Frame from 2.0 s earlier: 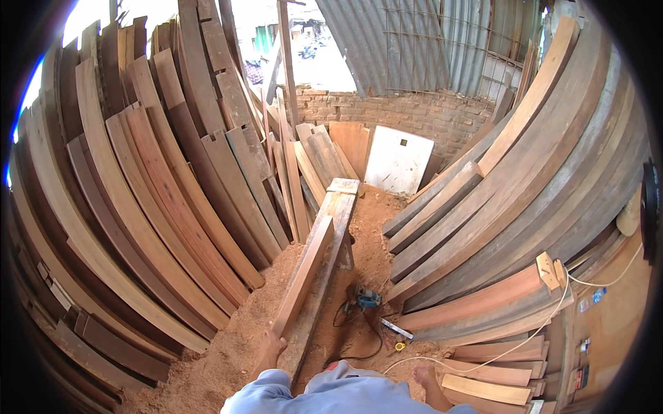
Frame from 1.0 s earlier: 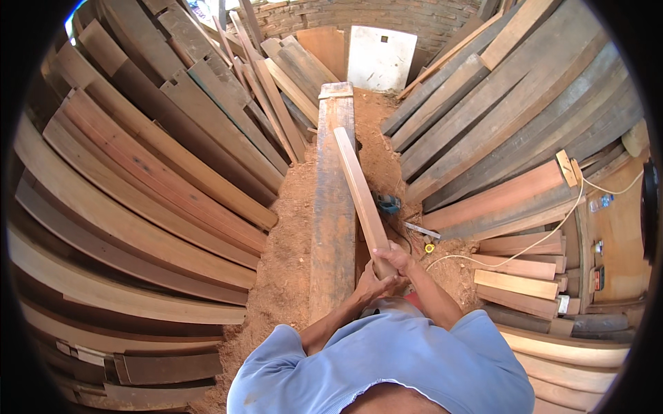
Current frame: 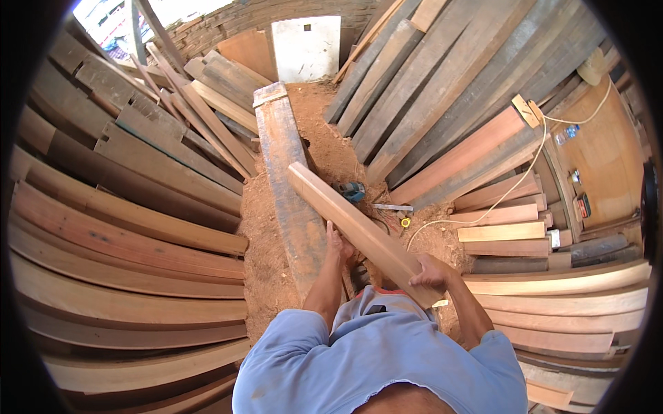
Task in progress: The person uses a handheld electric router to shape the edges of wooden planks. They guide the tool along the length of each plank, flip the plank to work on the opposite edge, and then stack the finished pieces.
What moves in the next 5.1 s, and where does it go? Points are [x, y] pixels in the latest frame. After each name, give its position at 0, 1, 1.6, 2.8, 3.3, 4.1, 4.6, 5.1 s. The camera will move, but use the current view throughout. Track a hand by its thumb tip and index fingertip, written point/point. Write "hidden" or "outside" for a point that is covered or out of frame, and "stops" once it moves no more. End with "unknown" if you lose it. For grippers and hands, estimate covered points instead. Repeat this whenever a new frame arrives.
light wooden plank with routed edges: [363, 236] [499, 275] [468, 357] [464, 369] [461, 375] [465, 388] stops
left hand: [329, 222]/[344, 220] [475, 264]/[464, 269] [424, 294]/[413, 280] [457, 345]/[454, 336] [453, 351]/[447, 339] [427, 341]/[421, 335] [435, 358]/[433, 358] [563, 327]/[546, 337]
right hand: [411, 285]/[405, 265] [449, 289]/[455, 278] [462, 353]/[457, 348] [451, 369]/[442, 364] [445, 377]/[444, 373] [424, 369]/[420, 368] [429, 383]/[428, 383] [452, 343]/[448, 345]

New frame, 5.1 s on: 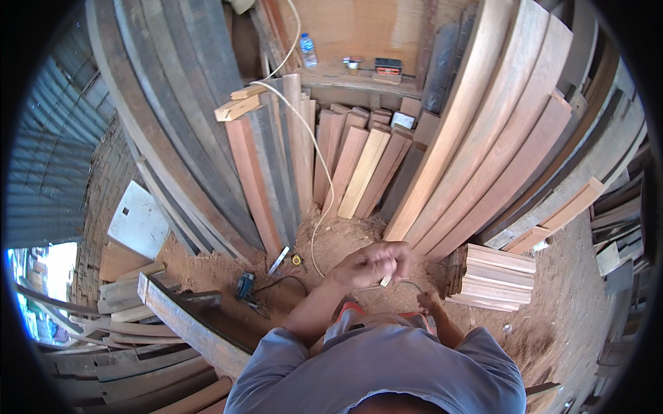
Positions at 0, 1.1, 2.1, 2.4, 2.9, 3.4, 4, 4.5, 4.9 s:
pinkish wooden plank with dark streak: [346, 169] [346, 169] [348, 168] [344, 171] [344, 168] [331, 181] [336, 194] [317, 250] [251, 283]
left hand: [391, 260]/[397, 280] [317, 348]/[317, 353] [314, 294]/[320, 297] [320, 270]/[326, 277] [322, 271]/[328, 279] [319, 259]/[325, 263] [322, 288]/[329, 292] [321, 317]/[329, 317] [287, 309]/[305, 298]
right hand: [420, 297]/[420, 301] [392, 279]/[395, 278] [365, 142]/[370, 132] [358, 145]/[363, 132] [355, 144]/[361, 132] [335, 172]/[340, 164] [343, 187]/[342, 180] [309, 233]/[303, 227] [269, 260]/[249, 241]

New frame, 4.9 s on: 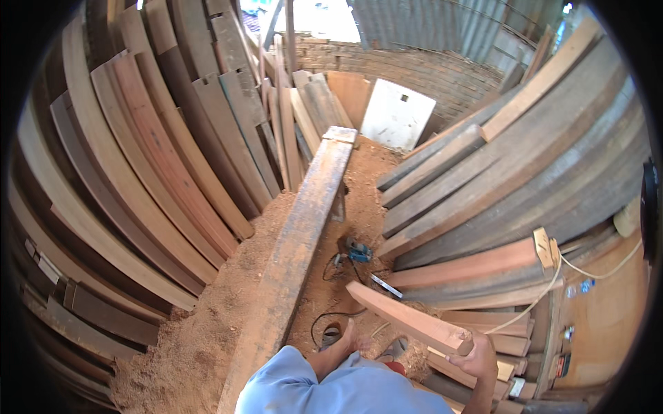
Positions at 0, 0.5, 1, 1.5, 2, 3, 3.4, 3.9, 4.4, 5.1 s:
pinkish wooden plank with dark streak: [407, 318] [405, 317] [352, 292] [341, 286] [293, 276] [285, 273] [308, 269] [314, 241] [314, 242] [319, 235]
left hand: [355, 319]/[365, 332] [361, 289]/[376, 287] [327, 302]/[332, 306] [368, 324]/[360, 317] [285, 316]/[274, 301] [279, 311]/[270, 298] [307, 280]/[296, 276] [316, 278]/[298, 240] [315, 277]/[295, 239] [322, 282]/[302, 252]
right hand: [450, 360]/[463, 333] [470, 372]/[476, 354] [409, 338]/[402, 331] [395, 341]/[380, 343] [370, 341]/[368, 345] [371, 339]/[370, 342] [321, 308]/[305, 311] [331, 248]/[304, 246] [329, 247]/[303, 247] [334, 250]/[311, 252]

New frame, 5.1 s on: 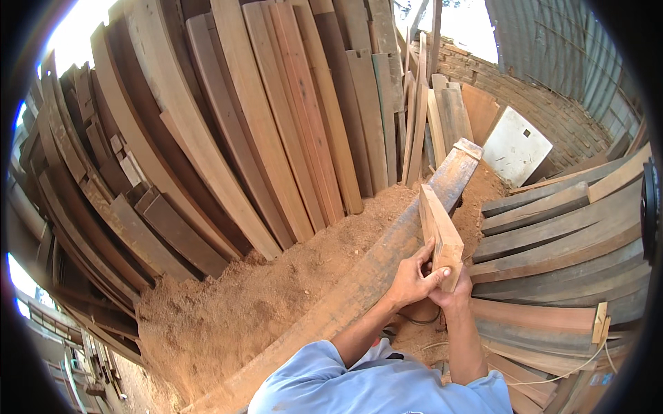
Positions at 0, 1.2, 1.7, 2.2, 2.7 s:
pinkish wooden plank with dark streak: [439, 230] [416, 255] [406, 265] [385, 256] [390, 247]
left hand: [445, 272]/[430, 239] [397, 270]/[405, 270] [393, 311]/[388, 293] [351, 312]/[348, 297] [366, 292]/[360, 277]
right hand: [458, 247]/[437, 242] [424, 286]/[403, 285] [405, 311]/[390, 312] [411, 325]/[412, 327] [422, 332]/[424, 334]

